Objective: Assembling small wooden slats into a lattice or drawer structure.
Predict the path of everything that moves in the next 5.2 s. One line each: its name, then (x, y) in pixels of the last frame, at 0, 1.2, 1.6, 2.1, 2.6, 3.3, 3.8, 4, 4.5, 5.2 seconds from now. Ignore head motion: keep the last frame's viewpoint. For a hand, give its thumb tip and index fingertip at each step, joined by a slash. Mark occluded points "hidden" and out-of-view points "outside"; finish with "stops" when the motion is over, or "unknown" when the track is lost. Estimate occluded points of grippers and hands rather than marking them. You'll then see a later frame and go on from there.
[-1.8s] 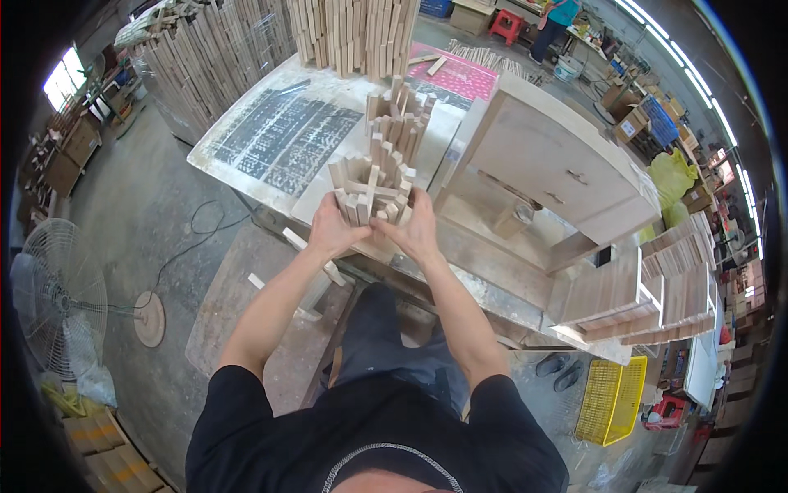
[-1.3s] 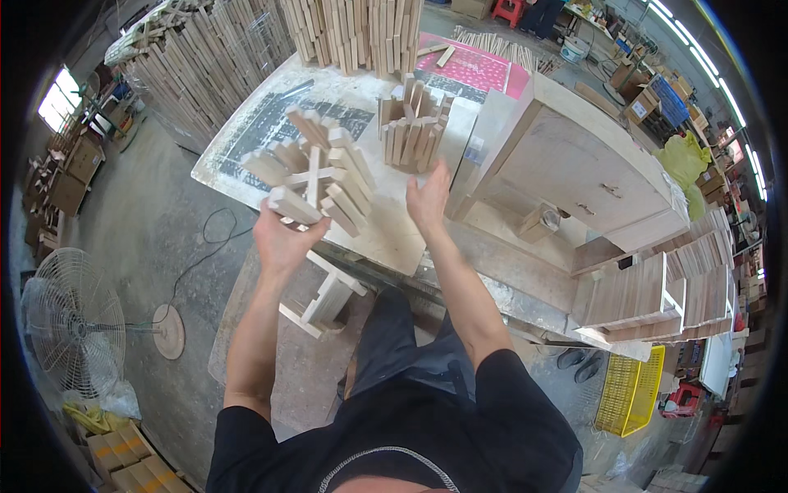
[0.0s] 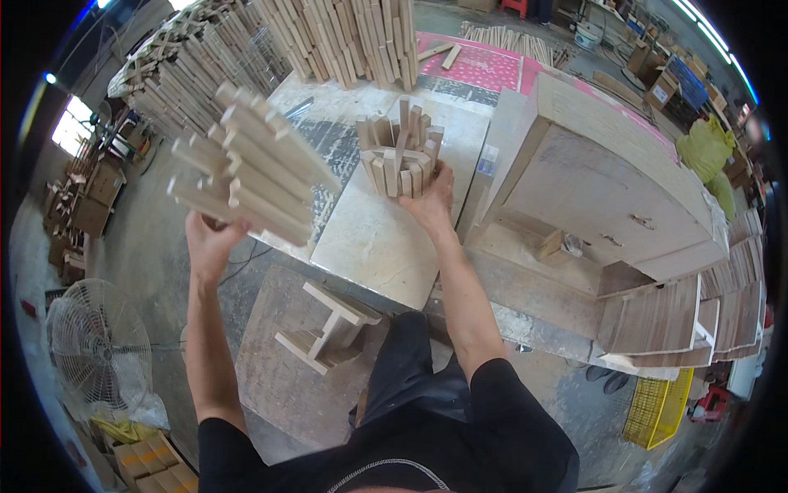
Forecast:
bundle of nested wooden cross stands: (250, 166) (379, 92) (380, 105) (396, 112) (394, 112) (409, 117) (407, 113) (408, 108) (392, 111) (391, 122)
second bundle of nested wooden cross stands: (400, 153) (397, 178) (396, 184) (400, 184) (397, 187) (401, 186) (391, 190) stops
left hand: (242, 222)/(231, 191) (340, 127)/(349, 88) (332, 134)/(352, 92) (349, 126)/(375, 93) (348, 132)/(379, 98) (371, 128)/(389, 101) (373, 127)/(390, 99) (357, 132)/(378, 103) (339, 111)/(369, 109) (329, 144)/(361, 137)
right hand: (402, 193)/(438, 163) (402, 209)/(431, 173) (400, 209)/(430, 173) (403, 209)/(434, 173) (407, 211)/(435, 175) (413, 216)/(443, 174) (412, 213)/(441, 156) (413, 154)/(459, 104) (398, 164)/(447, 120) (425, 169)/(435, 146)

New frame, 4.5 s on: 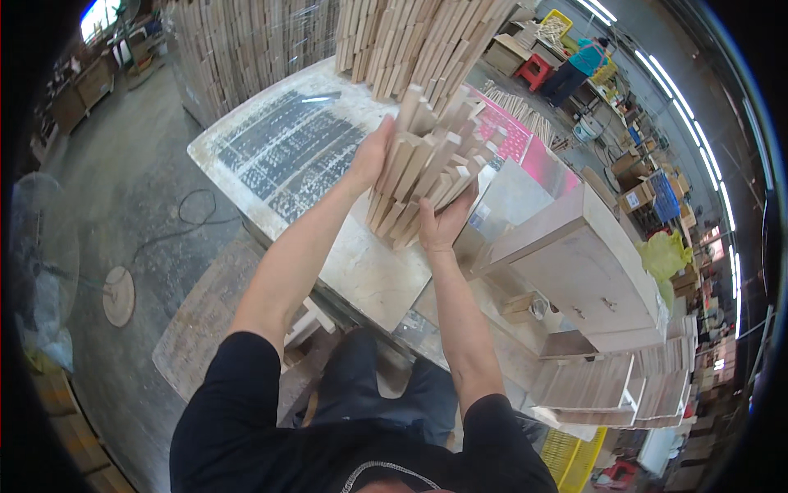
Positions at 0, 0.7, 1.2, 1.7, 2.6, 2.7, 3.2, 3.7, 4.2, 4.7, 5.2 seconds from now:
bundle of nested wooden cross stands: (440, 148) (438, 157) (444, 151) (442, 154) (440, 146) (441, 139) (473, 202) stops
second bundle of nested wooden cross stands: (403, 212) (400, 216) (405, 211) (400, 214) (405, 206) (408, 200) (421, 226) stops
H-shaped wooden frame: (300, 327) (300, 327) (300, 327) (300, 327) (300, 327) (300, 327) (300, 327) (300, 327) (272, 325) (289, 322) (488, 447)
H-shaped wooden frame: (629, 397) (629, 397) (629, 397) (629, 397) (629, 397) (629, 397) (629, 397) (622, 368) (627, 359) (632, 435) (472, 388)
left hand: (389, 123)/(409, 133) (361, 148)/(386, 153) (375, 155)/(392, 150) (374, 135)/(405, 149) (365, 180)/(376, 183) (366, 179)/(380, 182) (309, 199)/(304, 188) (274, 330)/(258, 306) (254, 317)/(248, 310) (261, 308)/(255, 300) (449, 425)/(455, 413)
right hand: (428, 196)/(477, 175) (440, 208)/(450, 190) (431, 210)/(448, 193) (436, 211)/(449, 194) (438, 211)/(432, 199) (439, 207)/(435, 196) (408, 366)/(412, 348) (625, 392)/(638, 373) (626, 383)/(630, 377) (597, 459)/(605, 457) (474, 415)/(474, 404)

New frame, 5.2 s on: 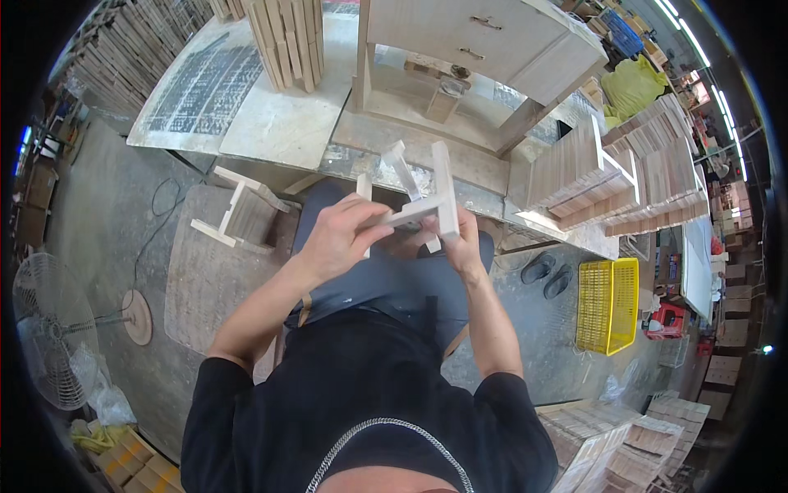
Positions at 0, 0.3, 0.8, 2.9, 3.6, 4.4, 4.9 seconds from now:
H-shaped wooden frame: (408, 213) (429, 201) (439, 181) (444, 92) stops
H-shaped wooden frame: (412, 191) (426, 202) (432, 188) (458, 99) stops
left hand: (387, 229)/(385, 209) (410, 218)/(409, 205) (423, 191)/(422, 192) (435, 98)/(424, 93) (436, 94)/(427, 87) (435, 97)/(426, 91) (428, 103)/(420, 100)
right hand: (426, 219)/(423, 208) (438, 225)/(433, 213) (446, 205)/(440, 200) (482, 208)/(484, 209) (493, 300)/(494, 301) (477, 262)/(478, 259) (492, 243)/(493, 241)

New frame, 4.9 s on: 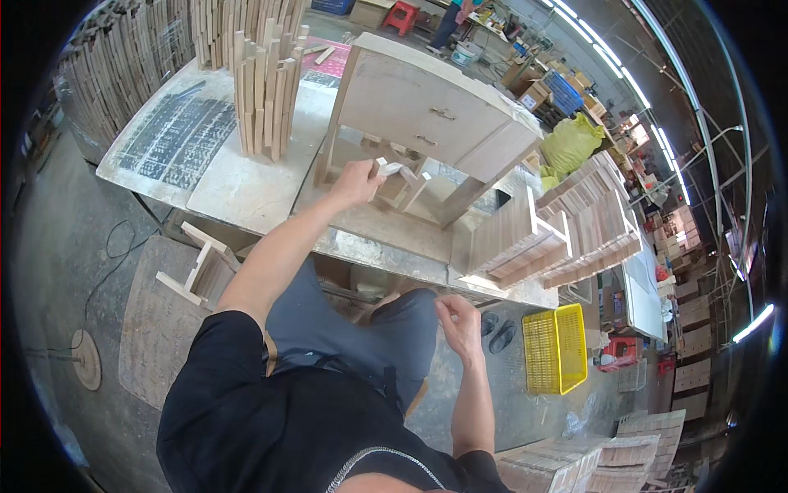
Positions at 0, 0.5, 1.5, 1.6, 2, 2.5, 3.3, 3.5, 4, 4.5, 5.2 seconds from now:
H-shaped wooden frame: (399, 170) (392, 190) (248, 186) stops
H-shaped wooden frame: (409, 176) (396, 189) (250, 187) stops
H-shaped wooden frame: (198, 267) (198, 267) (198, 267) (198, 267) (198, 267) (198, 267) (367, 291) (373, 283) (374, 253) (393, 180) (396, 167)
H-shaped wooden frame: (552, 229) (552, 229) (552, 229) (552, 229) (552, 229) (558, 217) (358, 269) (366, 277) (372, 257) (396, 189) (405, 177)
left hand: (382, 178)/(374, 175) (374, 198)/(367, 195) (259, 137)/(238, 110) (263, 134)/(252, 106) (251, 124)/(247, 111) (187, 246)/(171, 243) (346, 311)/(339, 299) (358, 298)/(355, 296) (360, 262)/(355, 275) (370, 192)/(364, 189) (381, 171)/(370, 169)
right hand: (439, 305)/(440, 303) (424, 276)/(424, 270) (280, 215)/(287, 197) (299, 238)/(305, 215) (493, 263)/(498, 245) (575, 250)/(574, 242) (368, 294)/(367, 285) (376, 298)/(372, 289) (379, 271)/(373, 269) (416, 191)/(394, 198) (454, 288)/(441, 297)

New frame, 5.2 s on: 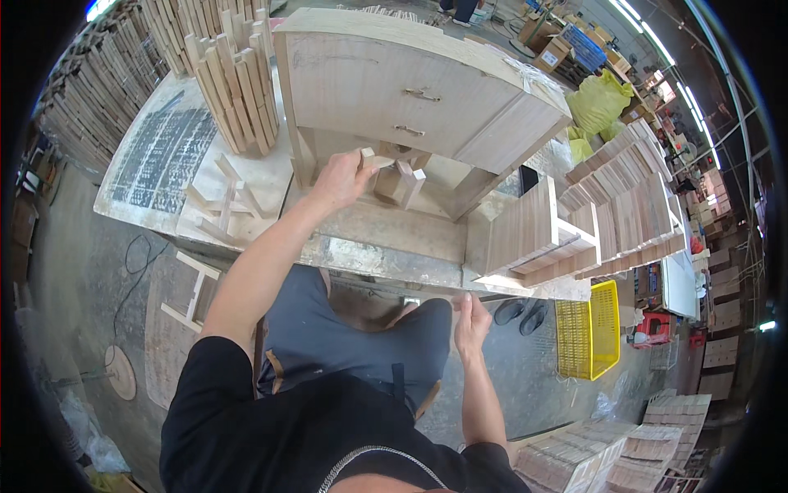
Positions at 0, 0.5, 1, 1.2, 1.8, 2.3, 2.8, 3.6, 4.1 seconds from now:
H-shaped wooden frame: (228, 205) (228, 205) (228, 205) (228, 205) (226, 212) (230, 215) stops
H-shaped wooden frame: (389, 161) (393, 161) (328, 245) (241, 203) (216, 169) (229, 185) (237, 203) (225, 204) (231, 204)
H-shaped wooden frame: (404, 169) (405, 173) (315, 265) (222, 216) (206, 177) (220, 193) (229, 209) (219, 209) (227, 205)
left hand: (373, 166)/(362, 164) (379, 164)/(369, 160) (301, 232)/(306, 243) (189, 221)/(198, 213) (253, 231)/(217, 212) (236, 233)/(226, 229) (254, 232)/(228, 217) (253, 228)/(227, 221) (250, 225)/(233, 224)
right hand: (469, 294)/(456, 302) (421, 302)/(423, 302) (400, 277)/(378, 264) (293, 219)/(285, 204) (248, 150)/(249, 145) (256, 167)/(260, 162) (268, 213)/(272, 178) (264, 171)/(266, 173) (273, 184)/(281, 182)

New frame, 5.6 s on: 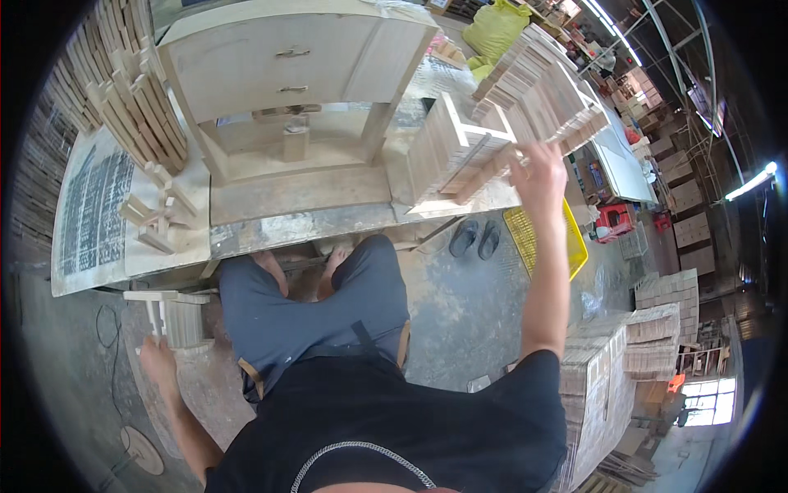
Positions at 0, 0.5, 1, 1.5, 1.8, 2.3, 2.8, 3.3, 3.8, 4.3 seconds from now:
H-shaped wooden frame: (154, 319) (96, 303) (369, 260) (328, 244) (314, 242) (305, 210) (293, 138) (296, 127) stops
H-shaped wooden frame: (485, 132) (508, 117) (354, 223) (319, 234) (312, 240) (304, 209) (303, 141) (313, 130) stops
left hand: (162, 343)/(156, 342) (132, 325)/(122, 308) (342, 285)/(337, 264) (309, 263)/(312, 262) (300, 254)/(304, 265) (293, 225)/(296, 235) (281, 158)/(274, 153) (287, 137)/(277, 142) (287, 140)/(277, 140) (286, 135)/(277, 131)
right hand: (513, 160)/(517, 150) (517, 148)/(524, 139) (369, 268)/(364, 245) (339, 268)/(335, 256) (327, 263)/(320, 256) (320, 225)/(314, 231) (305, 159)/(309, 151) (310, 136)/(318, 133) (321, 152)/(340, 151) (319, 144)/(332, 143)

